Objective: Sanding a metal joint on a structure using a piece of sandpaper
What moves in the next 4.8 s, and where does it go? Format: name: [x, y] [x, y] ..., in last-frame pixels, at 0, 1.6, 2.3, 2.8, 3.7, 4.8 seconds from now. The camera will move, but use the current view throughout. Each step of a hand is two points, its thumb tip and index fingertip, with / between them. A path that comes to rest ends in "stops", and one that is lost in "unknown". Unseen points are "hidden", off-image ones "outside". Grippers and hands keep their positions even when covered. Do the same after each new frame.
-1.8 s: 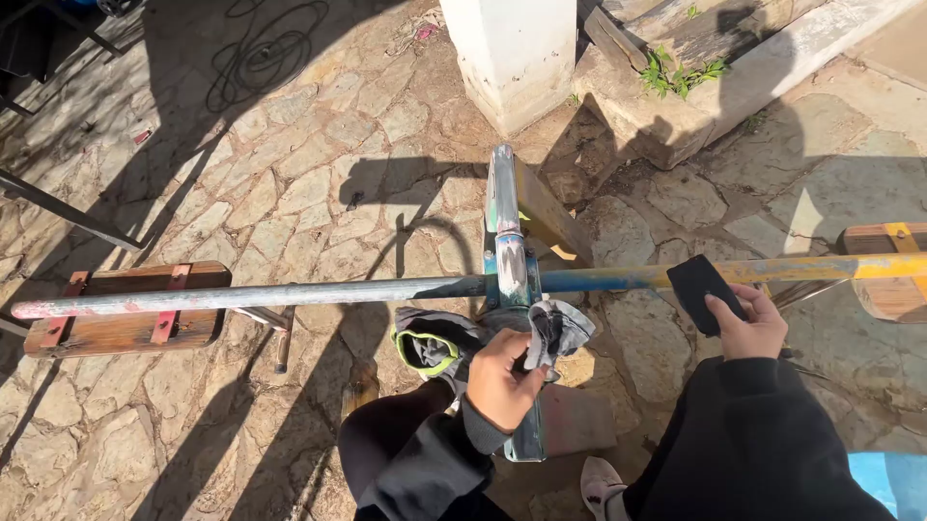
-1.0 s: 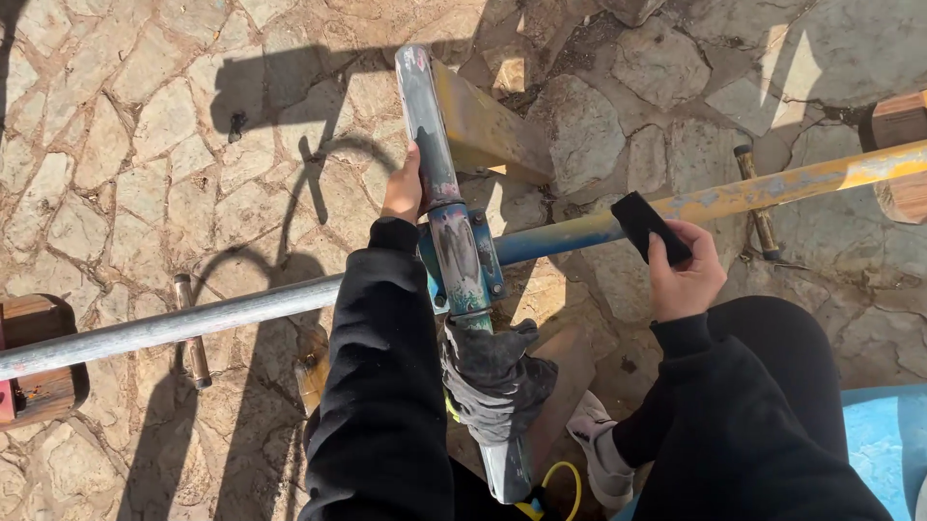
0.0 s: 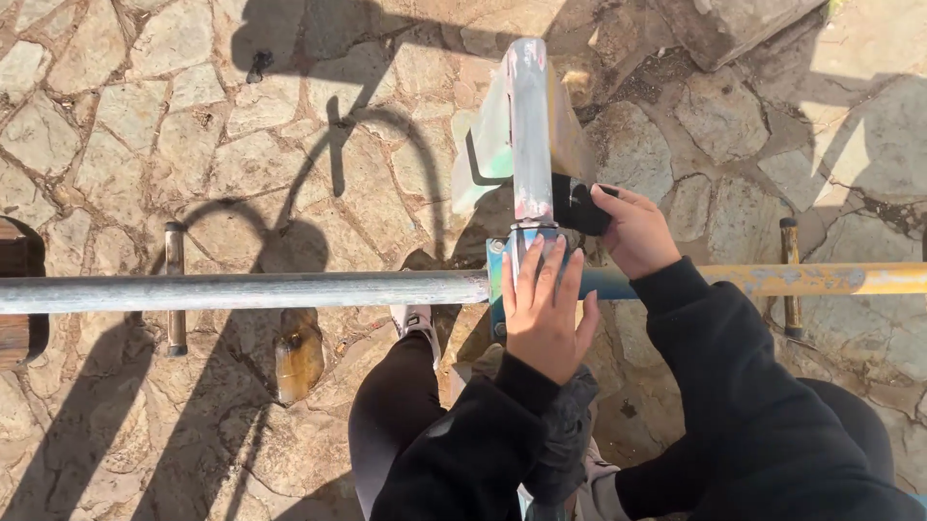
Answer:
left hand: [590, 292]/[580, 252] [657, 333]/[651, 339] [642, 341]/[632, 350] [653, 330]/[650, 346] [635, 330]/[627, 344] [639, 343]/[618, 343]
right hand: [592, 187]/[583, 188] [605, 144]/[568, 184] [603, 153]/[560, 189] [578, 157]/[548, 178] [590, 146]/[548, 191] [559, 164]/[532, 188]

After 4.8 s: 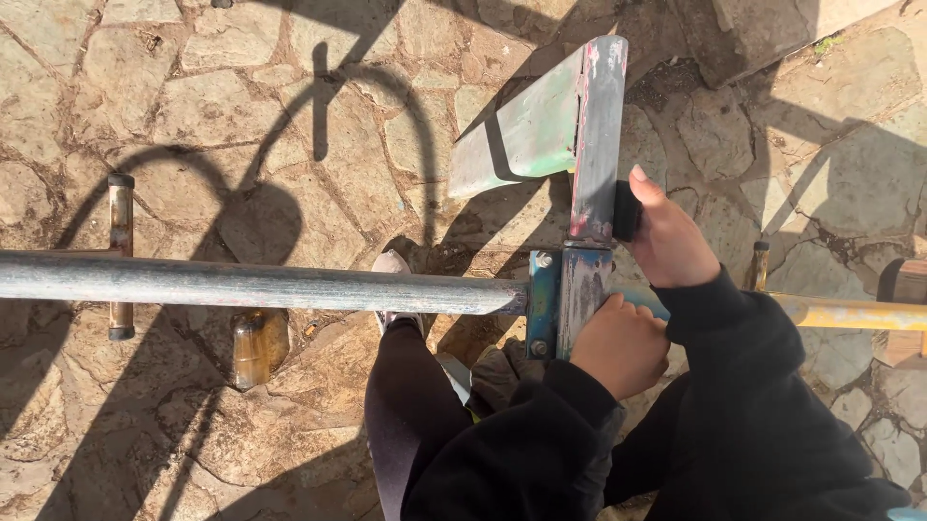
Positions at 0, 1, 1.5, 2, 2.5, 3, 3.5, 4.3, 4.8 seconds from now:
black sandpaper piece: [626, 210] [623, 200] [569, 204] [569, 186] [575, 169] [580, 168] [578, 167] [563, 163] [576, 172]
left hand: [658, 352]/[638, 350] [537, 198]/[526, 177] [547, 181]/[529, 176] [578, 184]/[567, 212] [598, 203]/[573, 187] [606, 200]/[576, 170] [606, 185]/[576, 164] [562, 167]/[545, 202] [595, 204]/[569, 175]
right hand: [639, 171]/[587, 189] [637, 150]/[584, 181] [654, 146]/[577, 177] [702, 161]/[616, 185] [745, 317]/[690, 294] [728, 382]/[693, 336] [710, 387]/[710, 335] [531, 436]/[535, 386] [532, 439]/[529, 393]

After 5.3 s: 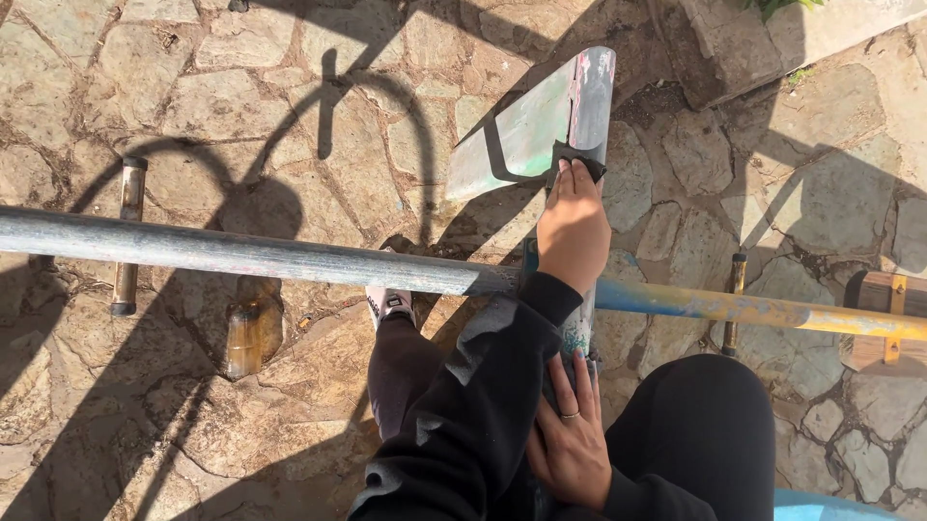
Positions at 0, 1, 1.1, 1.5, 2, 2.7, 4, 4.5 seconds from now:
black sandpaper piece: [578, 161] [558, 181] [551, 186] [550, 188] [600, 206] [540, 194] [578, 171] [558, 176]
left hand: [599, 198]/[575, 169] [558, 178]/[536, 209] [549, 177]/[527, 210] [548, 168]/[519, 201] [561, 156]/[553, 180] [538, 179]/[515, 210] [593, 206]/[576, 174] [584, 203]/[560, 186]
right hand: [527, 421]/[526, 381] [512, 424]/[524, 373] [512, 426]/[523, 375] stops

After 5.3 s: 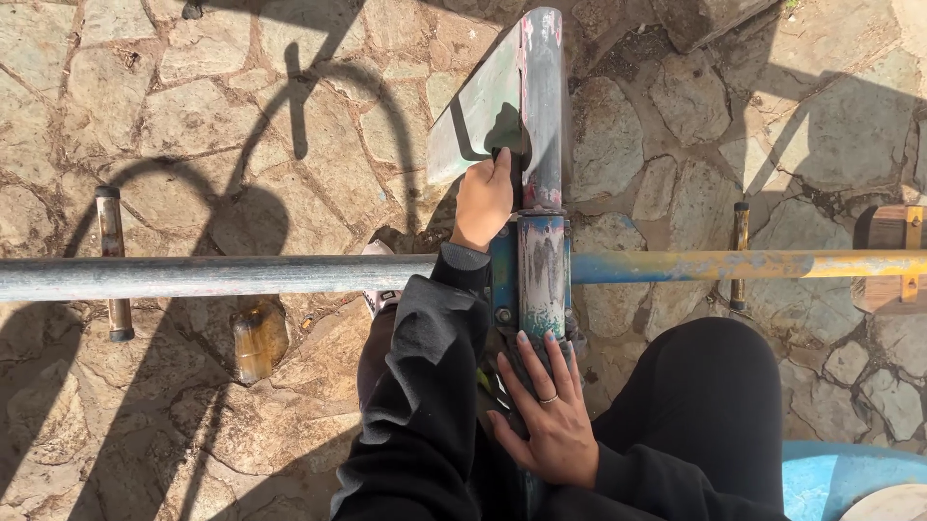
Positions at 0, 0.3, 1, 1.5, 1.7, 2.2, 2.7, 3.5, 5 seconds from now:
black sandpaper piece: [505, 162] [480, 165] [585, 192] [746, 294] [922, 398] [860, 505] [887, 500] outside [577, 167]
dark gray rag with green trim: [510, 379] [510, 379] [510, 379] [510, 379] [510, 379] [527, 354] [511, 336] [534, 357] [552, 375]
left hand: [504, 151]/[486, 188] [480, 146]/[470, 189] [537, 183]/[556, 151] [730, 350]/[716, 275] [632, 394]/[622, 328] [548, 366]/[467, 320] [521, 342]/[457, 308] [552, 371]/[482, 321] [566, 368]/[560, 319]
right hand: [491, 413]/[499, 361] [511, 398]/[505, 361] [720, 188]/[627, 187] [743, 341]/[734, 336] [916, 444]/[915, 449] outside/[834, 505] [884, 520]/[888, 501] outside [580, 139]/[580, 158]

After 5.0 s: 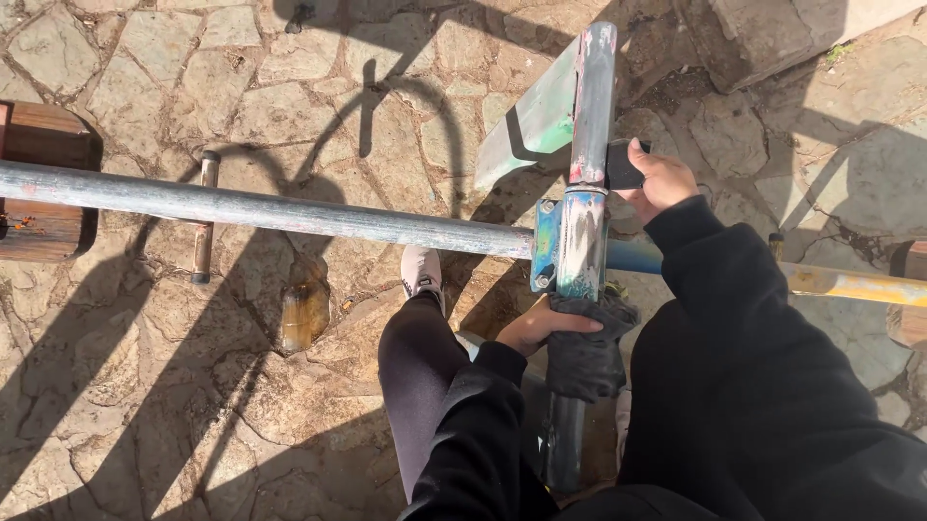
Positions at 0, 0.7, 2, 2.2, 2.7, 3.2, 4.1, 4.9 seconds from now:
black sandpaper piece: [624, 165] [596, 178] [622, 164] [617, 173] [621, 169] [627, 169] [631, 154] [620, 156]
left hand: [606, 329]/[600, 296] [577, 345]/[579, 311] [593, 333]/[602, 314] [594, 330]/[599, 324] [596, 330]/[603, 316] [598, 331]/[604, 322] [607, 326]/[618, 305] [609, 324]/[619, 310]
right hand: [629, 138]/[627, 158] [597, 155]/[591, 178] [624, 136]/[656, 179] [625, 147]/[641, 187] [632, 141]/[651, 181] [640, 141]/[667, 184] [645, 114]/[632, 150] [630, 103]/[599, 142]

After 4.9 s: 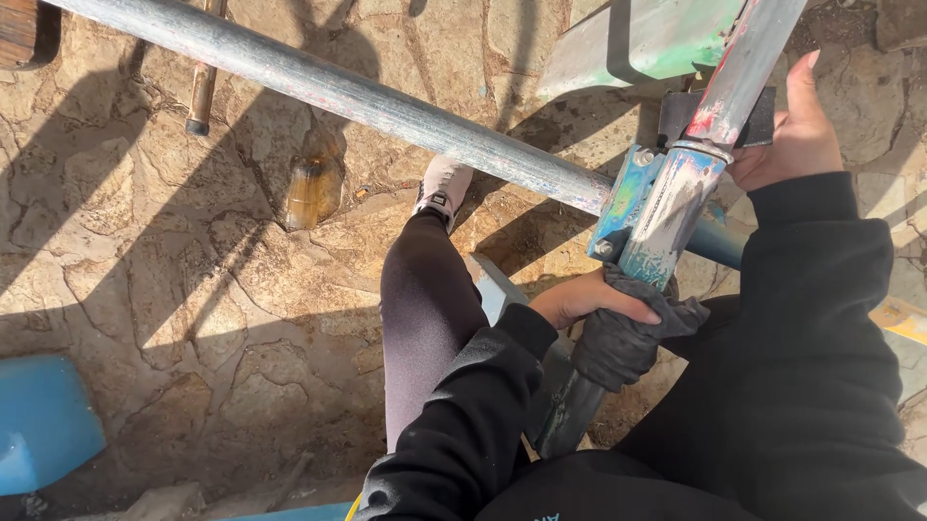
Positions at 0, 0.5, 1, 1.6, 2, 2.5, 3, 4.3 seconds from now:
black sandpaper piece: [753, 117] [763, 125] [809, 21] [720, 52] [742, 37] [725, 55] [746, 45] [778, 125]
right hand: [809, 46]/[731, 88] [805, 85]/[786, 127] [831, 50]/[840, 83] [676, 127]/[745, 138] [713, 98]/[722, 85] [710, 94]/[711, 84] [746, 106]/[728, 95] [807, 98]/[793, 127]

